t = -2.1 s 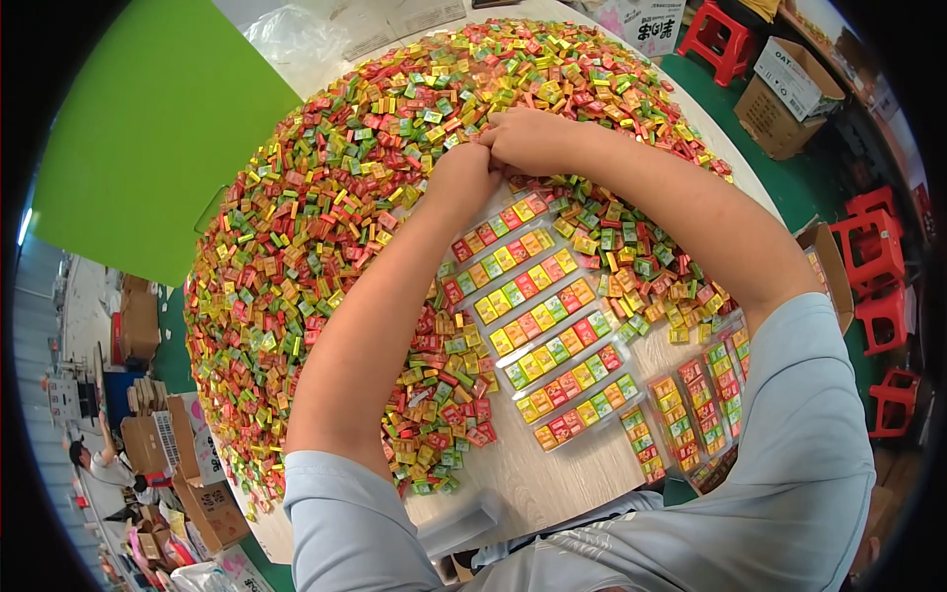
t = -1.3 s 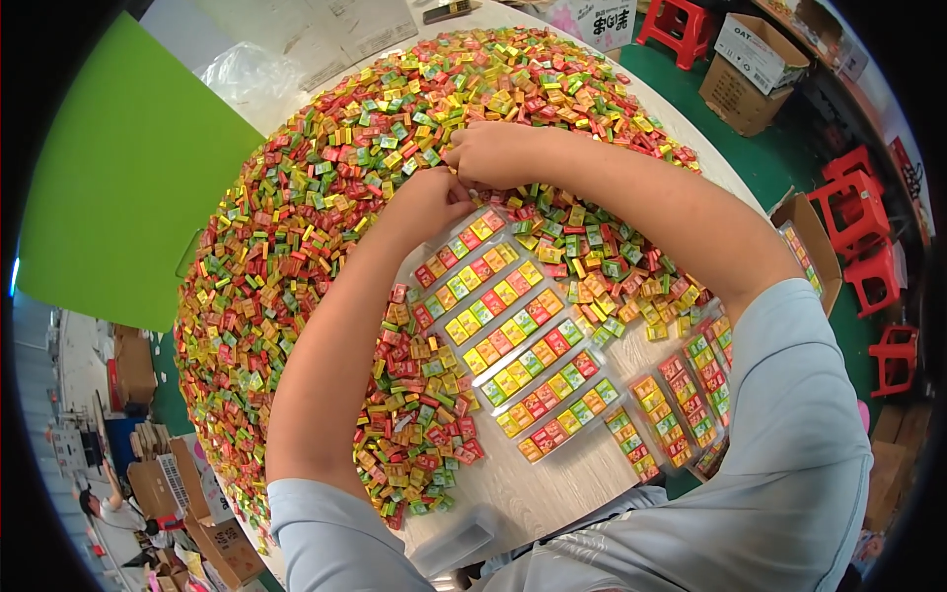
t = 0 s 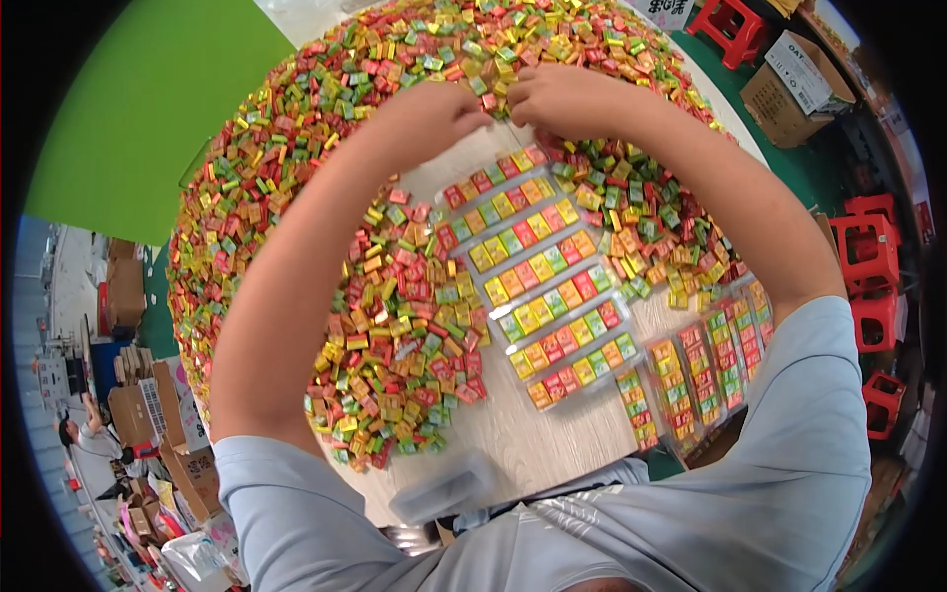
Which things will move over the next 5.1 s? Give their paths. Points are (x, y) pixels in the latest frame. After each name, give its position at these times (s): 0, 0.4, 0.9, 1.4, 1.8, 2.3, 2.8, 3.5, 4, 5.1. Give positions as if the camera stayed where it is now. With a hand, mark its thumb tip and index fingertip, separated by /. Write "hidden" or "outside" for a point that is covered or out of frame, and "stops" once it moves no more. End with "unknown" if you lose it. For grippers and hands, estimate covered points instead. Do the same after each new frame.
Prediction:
stack of candy-filled clear trays: (540, 268) (540, 263) (541, 256) (539, 256) (544, 275) (544, 275) (545, 265) (529, 230) (505, 197) (509, 207)
left hand: (487, 125)/(469, 124) (444, 229)/(425, 200) (456, 232)/(439, 191) (455, 231)/(438, 186) (416, 305)/(394, 249) (540, 424)/(543, 409) (556, 366)/(578, 312) (549, 335)/(564, 278) (528, 291)/(543, 235) (402, 136)/(355, 130)
right hand: (542, 129)/(533, 124) (502, 156)/(494, 148) (493, 158)/(489, 151) (488, 161)/(480, 154) (480, 160)/(479, 150) (627, 320)/(623, 264) (717, 458)/(719, 454) (696, 443)/(697, 438) (684, 440)/(687, 434) (686, 472)/(682, 471)

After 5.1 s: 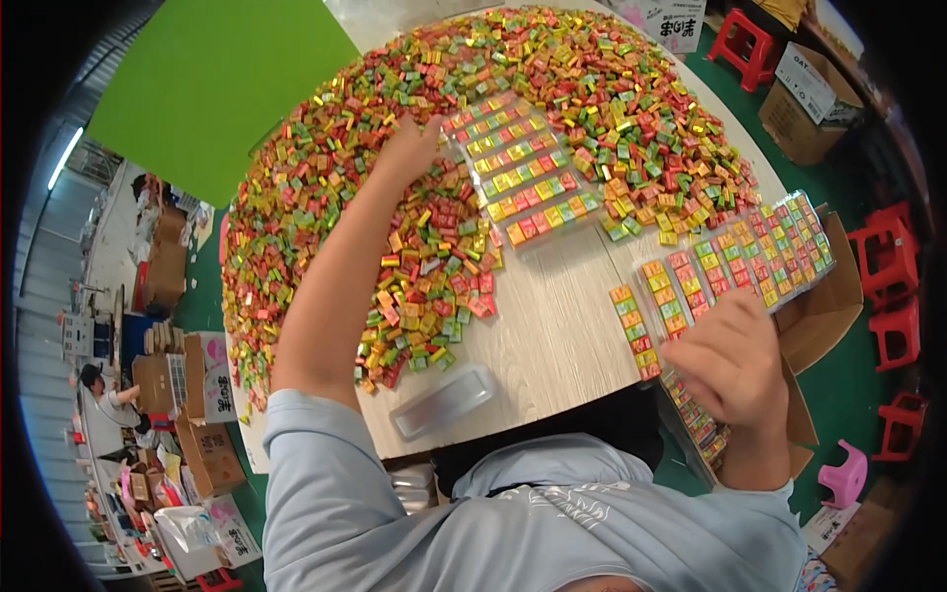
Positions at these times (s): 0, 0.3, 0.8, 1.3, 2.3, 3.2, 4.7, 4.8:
left hand: (440, 116)/(404, 115) (449, 106)/(417, 104) (454, 108)/(420, 102) (437, 111)/(414, 110) (452, 117)/(451, 114) (468, 115)/(457, 112) (453, 113)/(445, 107) (443, 114)/(433, 104)
right hand: (685, 365)/(676, 350) (730, 377)/(728, 368) (729, 389)/(729, 382) (702, 396)/(701, 389) (697, 399)/(692, 387) (512, 87)/(529, 86) (534, 88)/(531, 82) (540, 86)/(530, 81)

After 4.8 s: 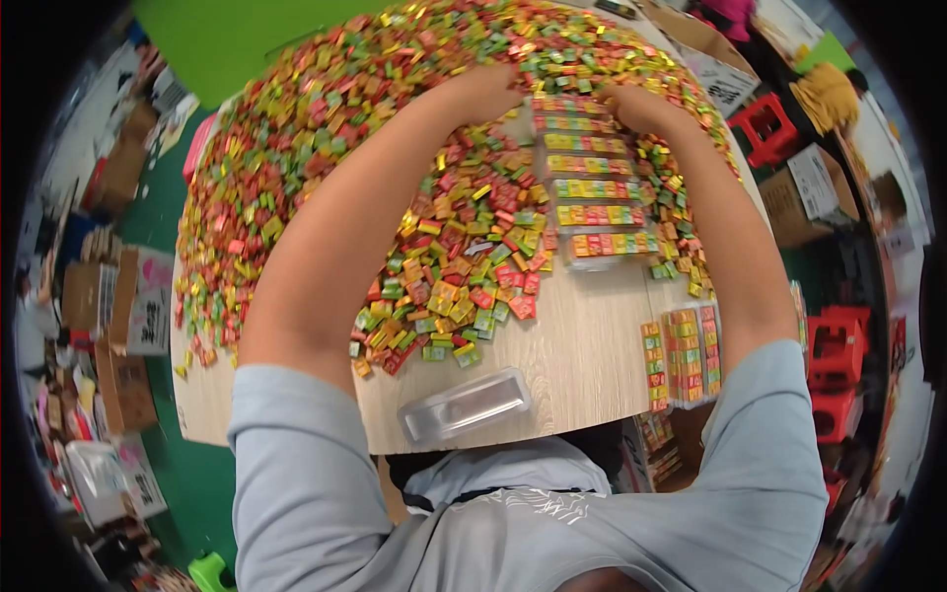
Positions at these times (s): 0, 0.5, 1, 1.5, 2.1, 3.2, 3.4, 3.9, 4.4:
empty clear plastic tray: (465, 406) (465, 406) (465, 406) (465, 406) (465, 406) (367, 389) (359, 390) stops
left hand: (524, 93)/(512, 79) (546, 122)/(544, 101) (542, 131)/(542, 110) (545, 131)/(545, 108) (456, 247)/(458, 198) (347, 421)/(314, 384) (337, 418)/(302, 378) (333, 428)/(305, 370) (332, 429)/(310, 376)
right hand: (618, 109)/(606, 99) (637, 127)/(605, 115) (627, 128)/(600, 120) (627, 134)/(615, 127) (716, 223)/(700, 194) (582, 345)/(619, 291) (653, 271)/(697, 237) (669, 223)/(695, 212) (649, 231)/(680, 224)

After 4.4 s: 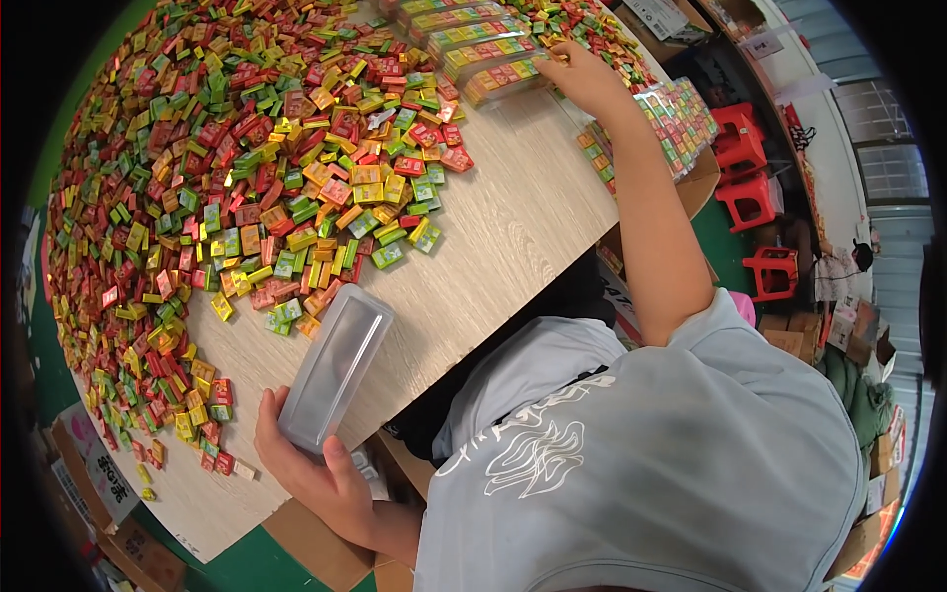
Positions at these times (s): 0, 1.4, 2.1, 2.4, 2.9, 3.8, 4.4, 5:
right hand: (530, 64)/(554, 52) outside (364, 13)/outside (372, 10)/outside (381, 10)/outside (369, 6)/(378, 1) (376, 4)/(388, 2) (362, 8)/(373, 5)

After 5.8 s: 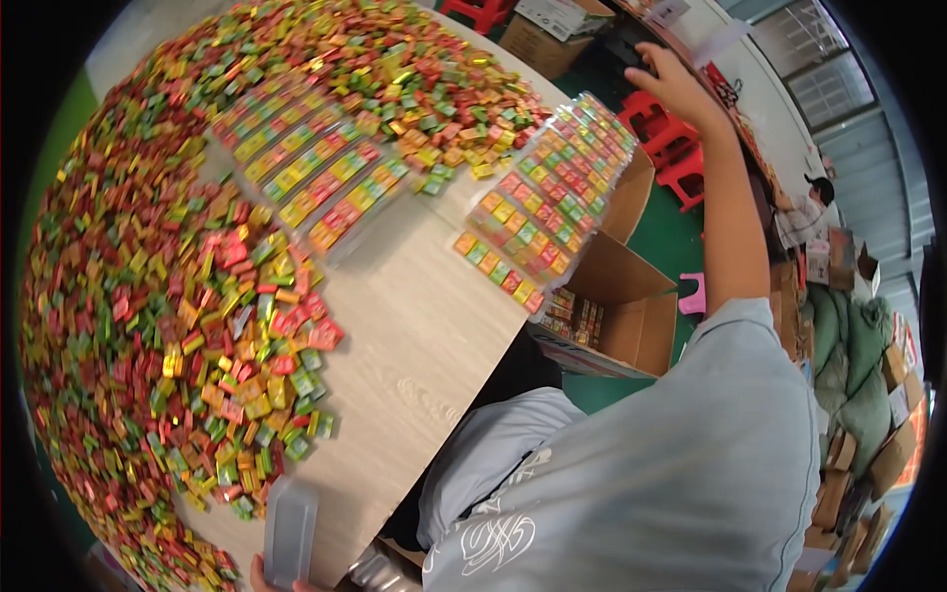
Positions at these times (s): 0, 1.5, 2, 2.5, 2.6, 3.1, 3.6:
empty clear plastic tray: (290, 533) (318, 526) (338, 513) (343, 508) (342, 510) (334, 518) (335, 524)
left hand: (296, 588)/(253, 558) (281, 561)/(268, 533) (296, 549)/(282, 522) (299, 550)/(287, 521) (297, 552)/(288, 521) (286, 550)/(280, 525) (288, 555)/(279, 531)
right hand: (621, 69)/(628, 42) (593, 185)/(594, 143) (576, 220)/(578, 160) (588, 201)/(588, 163) (593, 187)/(595, 152) (622, 117)/(620, 102) (604, 124)/(595, 109)

